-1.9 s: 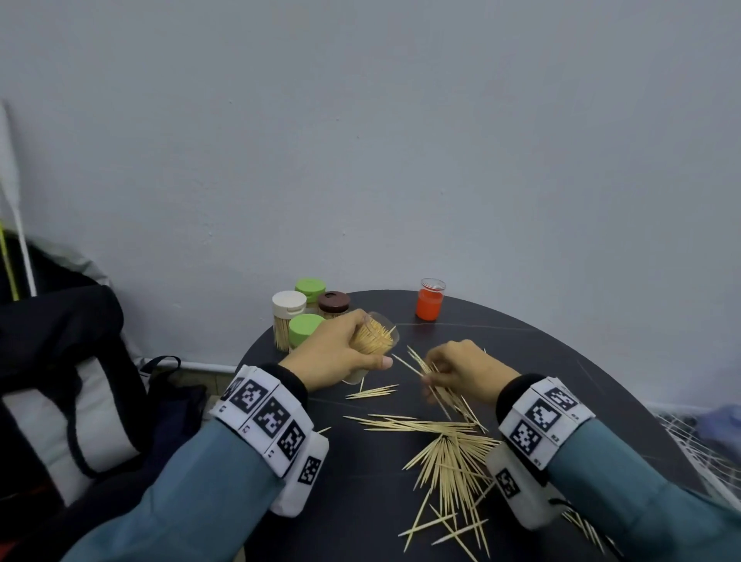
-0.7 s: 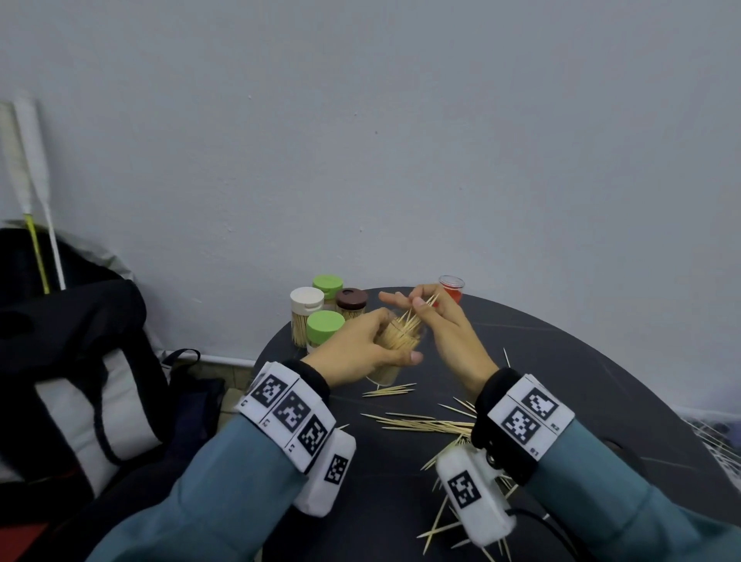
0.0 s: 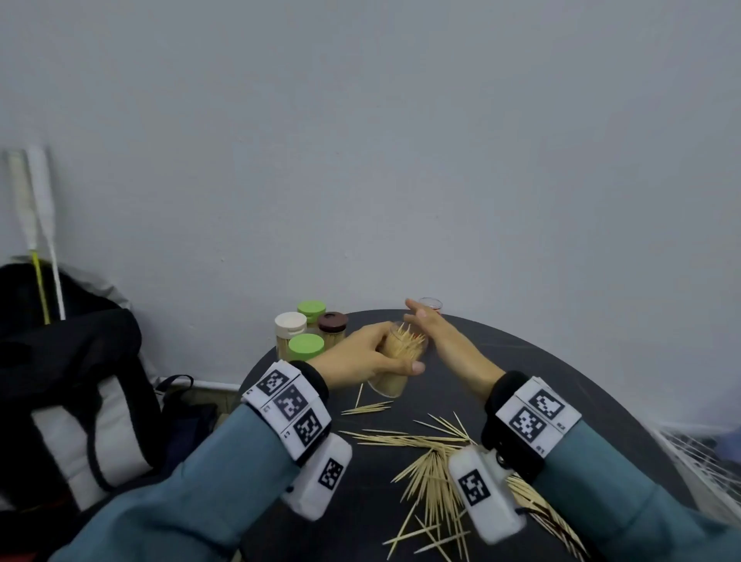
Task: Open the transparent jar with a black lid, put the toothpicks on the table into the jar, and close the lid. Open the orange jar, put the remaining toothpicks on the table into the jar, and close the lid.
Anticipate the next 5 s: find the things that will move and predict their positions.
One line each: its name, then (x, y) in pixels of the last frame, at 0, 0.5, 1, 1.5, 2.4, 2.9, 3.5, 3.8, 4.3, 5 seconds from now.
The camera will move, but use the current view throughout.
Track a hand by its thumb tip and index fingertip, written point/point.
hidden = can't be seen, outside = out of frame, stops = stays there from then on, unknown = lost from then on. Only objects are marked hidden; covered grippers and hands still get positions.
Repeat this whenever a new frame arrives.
transparent toothpick jar: (396, 362) (499, 382) (537, 388) (514, 386) (443, 376) (382, 345) (366, 371) hidden hidden hidden
black jar lid: hidden (578, 464) (587, 467) (568, 383) (471, 343) (389, 316) (372, 341) hidden hidden hidden
bunch of toothpicks: (404, 340) (489, 359) (521, 369) (498, 365) hidden hidden hidden hidden hidden hidden
left hand: (429, 368)/(416, 346) (513, 387)/(499, 361) (545, 397)/(521, 349) (514, 387)/(498, 357) (458, 373)/(446, 337) (385, 345)/(379, 310) (357, 366)/(349, 345) (356, 354)/(347, 324) (386, 339)/(380, 315) (440, 327)/(437, 292)
right hand: (411, 311)/(400, 298) (509, 329)/(493, 330) (593, 477)/(545, 441) (538, 389)/(528, 361) (448, 357)/(443, 323) (505, 419)/(489, 403) (508, 423)/(488, 411) stops

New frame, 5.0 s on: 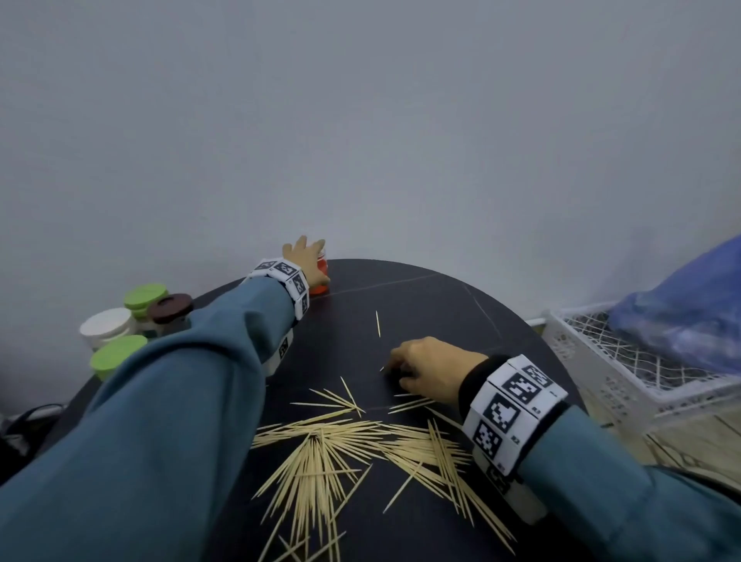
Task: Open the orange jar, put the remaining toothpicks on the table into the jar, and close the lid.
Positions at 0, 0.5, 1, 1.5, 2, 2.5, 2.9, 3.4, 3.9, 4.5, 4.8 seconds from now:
orange jar: (321, 278) (325, 288) (273, 272) (271, 367) (265, 381) (263, 386) (265, 374) (272, 370) (282, 377) stops
clear plastic lid: (321, 254) (331, 261) (293, 244) (291, 336) (273, 347) (273, 360) (327, 339) (471, 384) (477, 386) (486, 389) (486, 389)
bunch of toothpicks: hidden hidden hidden hidden hidden hidden (433, 450) (433, 450) (433, 450) (426, 424) (410, 417)
left hand: (328, 280)/(319, 239) (335, 285)/(327, 253) (301, 275)/(290, 210) (315, 365)/(300, 312) (304, 377)/(287, 335) (303, 388)/(290, 342) (289, 378)/(279, 339) (292, 382)/(293, 325) (302, 386)/(298, 332) stops
right hand: (398, 375)/(383, 364) (399, 376)/(384, 366) (401, 380)/(384, 368) (271, 316)/(284, 306) (267, 345)/(276, 329) (288, 371)/(276, 338) (339, 360)/(329, 311) (479, 397)/(456, 356) (420, 466)/(415, 394) (413, 420)/(419, 393) (410, 407)/(412, 387)

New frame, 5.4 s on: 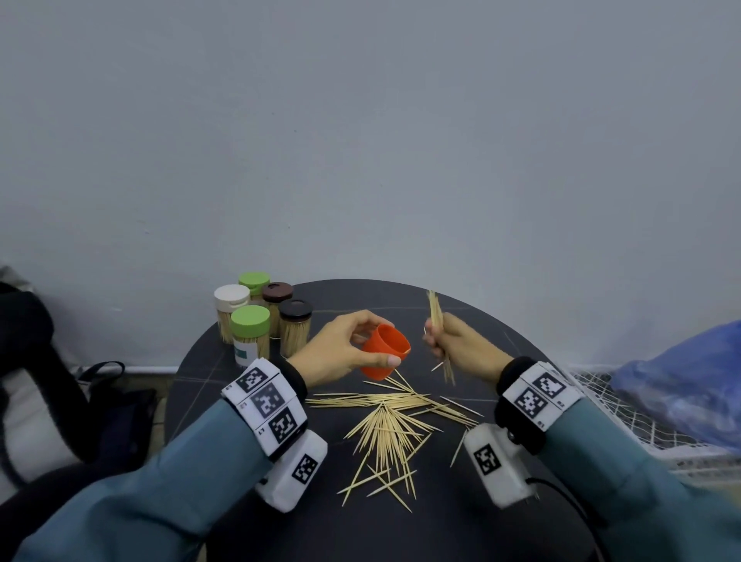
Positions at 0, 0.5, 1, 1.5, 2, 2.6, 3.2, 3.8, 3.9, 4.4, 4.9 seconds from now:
bunch of toothpicks: (440, 334) (406, 302) (403, 326) (401, 333) (404, 331) (409, 338) (409, 340) (403, 335) (404, 334) (406, 340) (402, 341)
bunch of toothpicks: hidden hidden hidden hidden hidden (515, 466) (506, 450) (446, 414) (448, 414) (435, 411) (425, 401)
right hand: (429, 323)/(422, 328) (402, 290)/(389, 292) (406, 293)/(389, 303) (398, 297)/(372, 308) (425, 336)/(415, 328) (505, 475)/(522, 420) (501, 441)/(493, 438) (430, 436)/(445, 390) (431, 443)/(444, 398) (438, 409)/(441, 405) (428, 398)/(435, 392)

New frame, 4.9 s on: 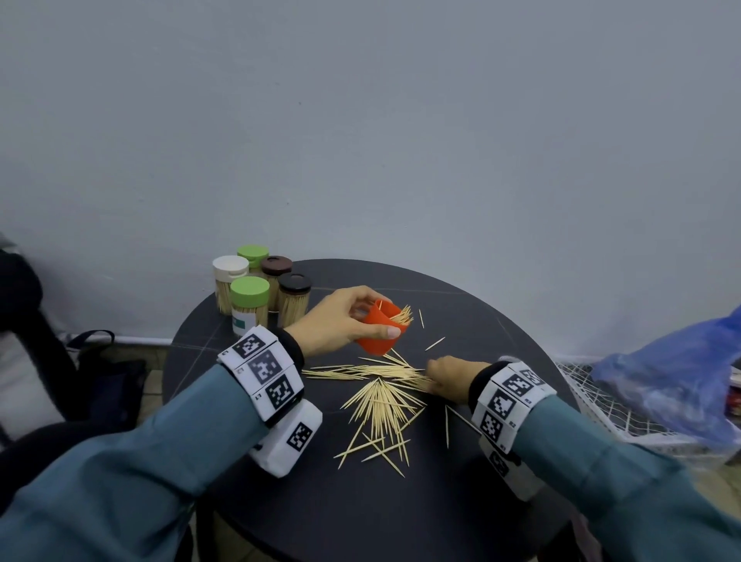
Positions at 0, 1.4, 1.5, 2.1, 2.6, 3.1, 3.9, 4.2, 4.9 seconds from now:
orange jar: (381, 328) (371, 322) (372, 322) (357, 311) (361, 317) (360, 317) (365, 320) (363, 319) (365, 305)
bunch of toothpicks: (419, 379) (390, 307) (392, 308) hidden hidden hidden hidden hidden hidden
bunch of toothpicks: hidden hidden (383, 370) (383, 370) (381, 368) (388, 363) (399, 258) (373, 289) (377, 282)
left hand: (396, 330)/(392, 299) (386, 321)/(377, 295) (387, 322)/(379, 295) (370, 307)/(363, 282) (376, 314)/(369, 286) (376, 315)/(369, 287) (378, 320)/(372, 294) (378, 316)/(371, 288) (379, 302)/(371, 276)
right hand: (423, 375)/(428, 370) (393, 276)/(380, 286) (400, 272)/(385, 285) (378, 382)/(390, 347) (382, 368)/(387, 359) (383, 362)/(388, 357) (400, 244)/(388, 255) (376, 267)/(367, 278) (422, 313)/(401, 290)

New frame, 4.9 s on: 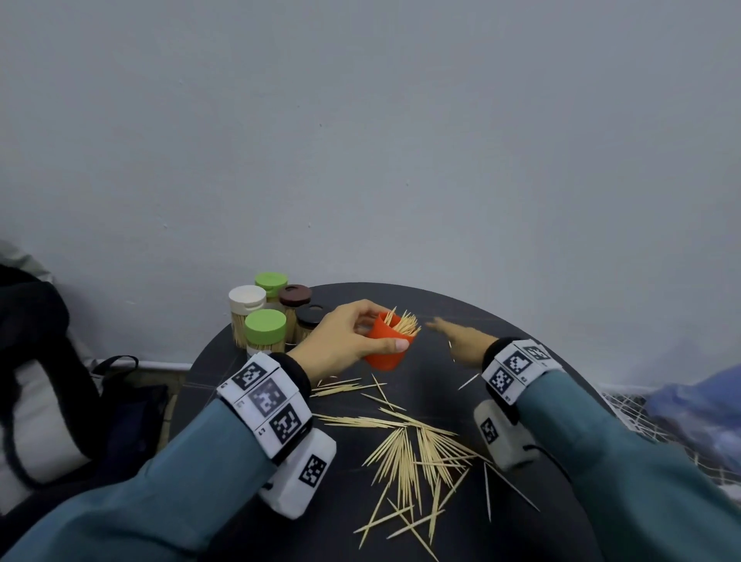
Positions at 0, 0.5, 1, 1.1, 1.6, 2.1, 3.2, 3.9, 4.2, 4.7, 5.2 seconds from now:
orange jar: (389, 343) (384, 329) (389, 343) (389, 342) (396, 348) (405, 353) (396, 354) (398, 359) (396, 358) stops
bunch of toothpicks: hidden (455, 375) (470, 405) (473, 411) (436, 439) (445, 448) (444, 397) (417, 315) (416, 319) (411, 335) (409, 334)
left hand: (405, 340)/(395, 309) (400, 324)/(392, 295) (408, 338)/(398, 307) (406, 339)/(397, 308) (416, 345)/(405, 312) (424, 352)/(413, 318) (413, 352)/(402, 320) (415, 358)/(405, 327) (413, 355)/(404, 324) (414, 356)/(404, 323) (410, 352)/(397, 319)
right hand: (452, 347)/(428, 319) (466, 368)/(452, 361) (473, 381)/(468, 380) (476, 396)/(471, 390) (412, 449)/(451, 441) (422, 439)/(429, 420) (432, 387)/(431, 400) (424, 291)/(413, 298) (413, 309)/(400, 316) (417, 307)/(395, 307) (424, 313)/(430, 310)

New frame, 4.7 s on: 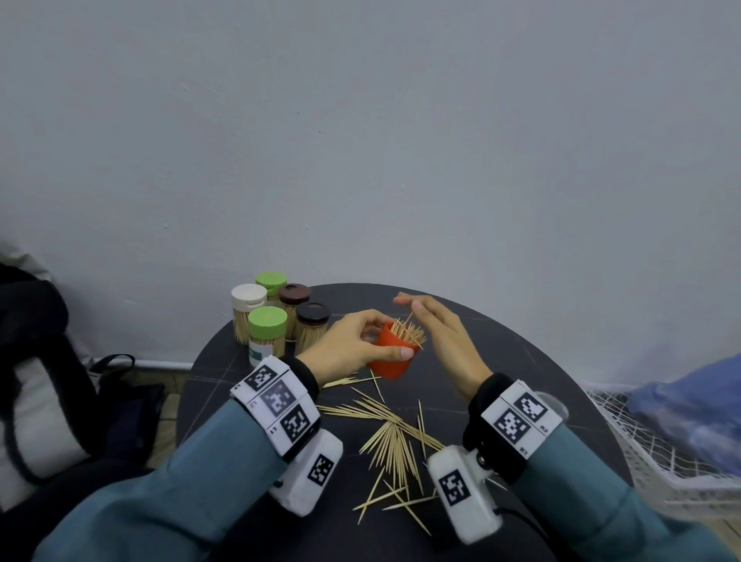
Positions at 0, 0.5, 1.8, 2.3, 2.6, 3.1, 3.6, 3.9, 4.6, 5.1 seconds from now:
orange jar: (393, 351) (389, 349) (273, 319) (251, 328) (261, 332) (278, 311) (247, 316) (261, 314) (292, 317) (321, 322)
bunch of toothpicks: (344, 381) (344, 381) (344, 381) (338, 381) (337, 384) (349, 393) (279, 417) (345, 403) (361, 398) (383, 386)
left hand: (409, 350)/(400, 320) (405, 346)/(393, 316) (286, 313)/(273, 284) (264, 320)/(253, 291) (276, 327)/(263, 295) (292, 303)/(279, 276) (262, 308)/(248, 280) (274, 306)/(263, 277) (306, 309)/(294, 280) (336, 315)/(325, 289)
right hand: (412, 304)/(391, 305) (418, 310)/(423, 307) (340, 379)/(323, 360) (334, 395)/(320, 365) (312, 372)/(319, 366) (354, 383)/(341, 387) (263, 422)/(257, 419) (337, 414)/(331, 405) (349, 402)/(352, 391) (371, 382)/(376, 379)

